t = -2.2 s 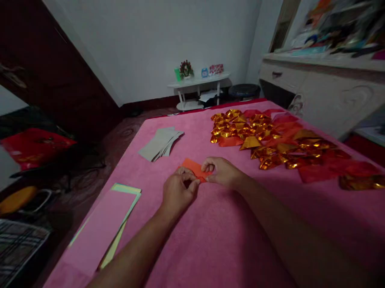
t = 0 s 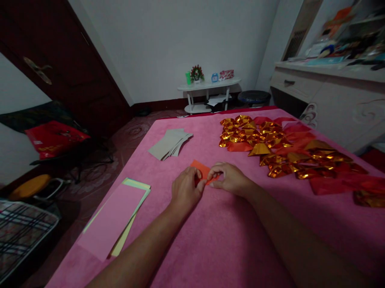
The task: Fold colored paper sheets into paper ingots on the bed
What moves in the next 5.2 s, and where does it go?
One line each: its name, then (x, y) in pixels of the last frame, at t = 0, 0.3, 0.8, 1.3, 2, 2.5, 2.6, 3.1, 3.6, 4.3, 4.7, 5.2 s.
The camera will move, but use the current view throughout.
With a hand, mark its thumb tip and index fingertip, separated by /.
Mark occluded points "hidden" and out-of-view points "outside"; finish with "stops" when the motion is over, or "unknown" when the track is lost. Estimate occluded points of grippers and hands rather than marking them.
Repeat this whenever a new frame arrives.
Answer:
orange folded paper: (203, 171) (202, 172) (202, 171) (203, 157) (209, 167) (209, 169) (209, 169) (209, 169) (205, 167) (201, 165) (203, 165) (205, 164)
left hand: (203, 181)/(200, 179) (198, 182)/(199, 180) (199, 182)/(201, 177) (196, 168)/(196, 163) (201, 173)/(195, 161) (205, 180)/(202, 181) (205, 179)/(202, 180) (202, 177)/(201, 179) (201, 176)/(198, 178) (201, 176)/(199, 176) (207, 183)/(208, 182) (202, 176)/(202, 177)
right hand: (211, 183)/(209, 180) (209, 181)/(209, 177) (207, 181)/(210, 179) (202, 167)/(202, 165) (203, 165)/(202, 163) (204, 167)/(203, 170) (204, 167)/(203, 170) (204, 167)/(204, 170) (200, 171)/(199, 169) (202, 172)/(202, 172) stops

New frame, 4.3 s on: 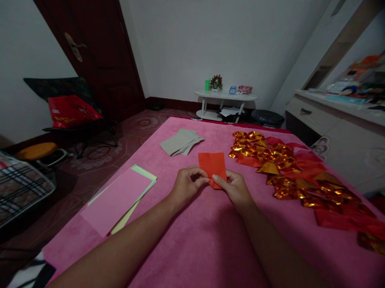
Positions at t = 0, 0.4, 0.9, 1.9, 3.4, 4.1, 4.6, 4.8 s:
left hand: (210, 179)/(208, 179) (216, 187)/(217, 187) (212, 179)/(211, 180) (210, 178)/(209, 180) (211, 183)/(210, 185) stops
right hand: (213, 176)/(211, 176) (213, 174)/(211, 176) (214, 174)/(212, 176) (210, 178)/(211, 179) (215, 183)/(217, 187) (216, 183)/(216, 184) (218, 189)/(213, 192) (218, 192)/(212, 190)

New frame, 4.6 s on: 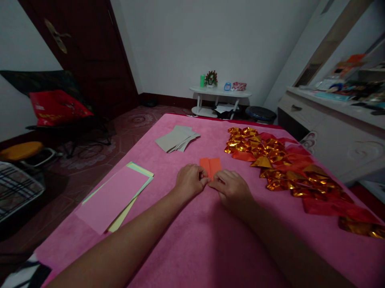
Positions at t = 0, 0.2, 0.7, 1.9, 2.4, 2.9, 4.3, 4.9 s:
left hand: (206, 179)/(205, 180) (207, 179)/(205, 180) (209, 179)/(205, 179) (213, 192)/(214, 194) (211, 192)/(216, 192) (213, 192)/(213, 195) (212, 193)/(217, 192) (217, 193)/(216, 194)
right hand: (215, 183)/(210, 186) (214, 186)/(208, 185) (221, 190)/(217, 194) (221, 183)/(221, 187) (220, 180)/(220, 184) (220, 184)/(214, 175) (221, 180)/(221, 184) (222, 178)/(226, 168)

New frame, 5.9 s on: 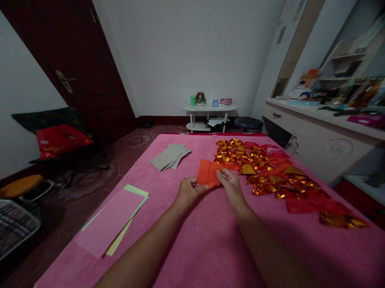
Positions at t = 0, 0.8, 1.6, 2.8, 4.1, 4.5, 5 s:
left hand: (212, 187)/(208, 187) (208, 179)/(206, 181) (203, 177)/(200, 185) (206, 179)/(204, 183) (207, 181)/(204, 184) (207, 180)/(205, 184) (205, 178)/(205, 182)
right hand: (217, 173)/(215, 175) (209, 177)/(211, 168) (207, 177)/(205, 180) (204, 181)/(207, 182) (207, 181)/(207, 182) (206, 181)/(205, 184) (204, 178)/(208, 184)

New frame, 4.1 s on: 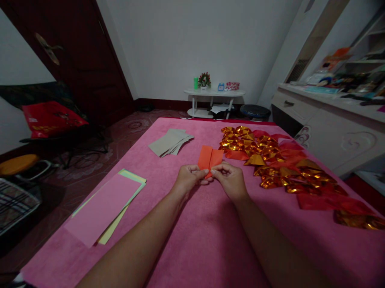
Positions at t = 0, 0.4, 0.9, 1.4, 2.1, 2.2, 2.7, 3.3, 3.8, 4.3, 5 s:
orange folded paper: (210, 160) (209, 160) (208, 158) (214, 162) (218, 167) (219, 166) (224, 164) (221, 166) (219, 167) (217, 168) (210, 180)
left hand: (212, 170)/(208, 173) (213, 170)/(210, 173) (211, 167)/(209, 172) (214, 170)/(205, 165) (217, 177)/(207, 163) (217, 177)/(208, 165) (214, 176)/(207, 166) (211, 171)/(208, 178) (205, 165)/(207, 183) (208, 172)/(202, 179) (202, 168)/(198, 174)
right hand: (212, 170)/(211, 171) (211, 171)/(210, 173) (210, 167)/(214, 174) (209, 169)/(209, 172) (210, 171)/(210, 166) (211, 169)/(212, 165) (215, 166)/(216, 164) (212, 168)/(213, 168) (211, 170)/(211, 168) (220, 164)/(219, 165) (214, 167)/(213, 168)

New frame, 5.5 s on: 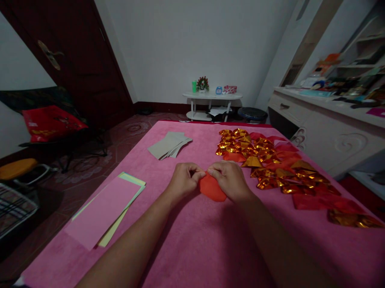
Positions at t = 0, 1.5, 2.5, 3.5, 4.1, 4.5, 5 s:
orange folded paper: (212, 186) (192, 183) (191, 188) (192, 194) (184, 189) stops
left hand: (205, 173)/(202, 179) (186, 166)/(182, 174) (186, 170)/(191, 171) (191, 188)/(197, 189) (182, 213)/(191, 207) (182, 212)/(189, 208) (179, 214)/(190, 203)
right hand: (209, 170)/(211, 179) (208, 170)/(193, 164) (205, 185)/(194, 188) (201, 198)/(197, 203) (197, 197)/(192, 200) (195, 193)/(196, 196) (193, 194)/(196, 196)

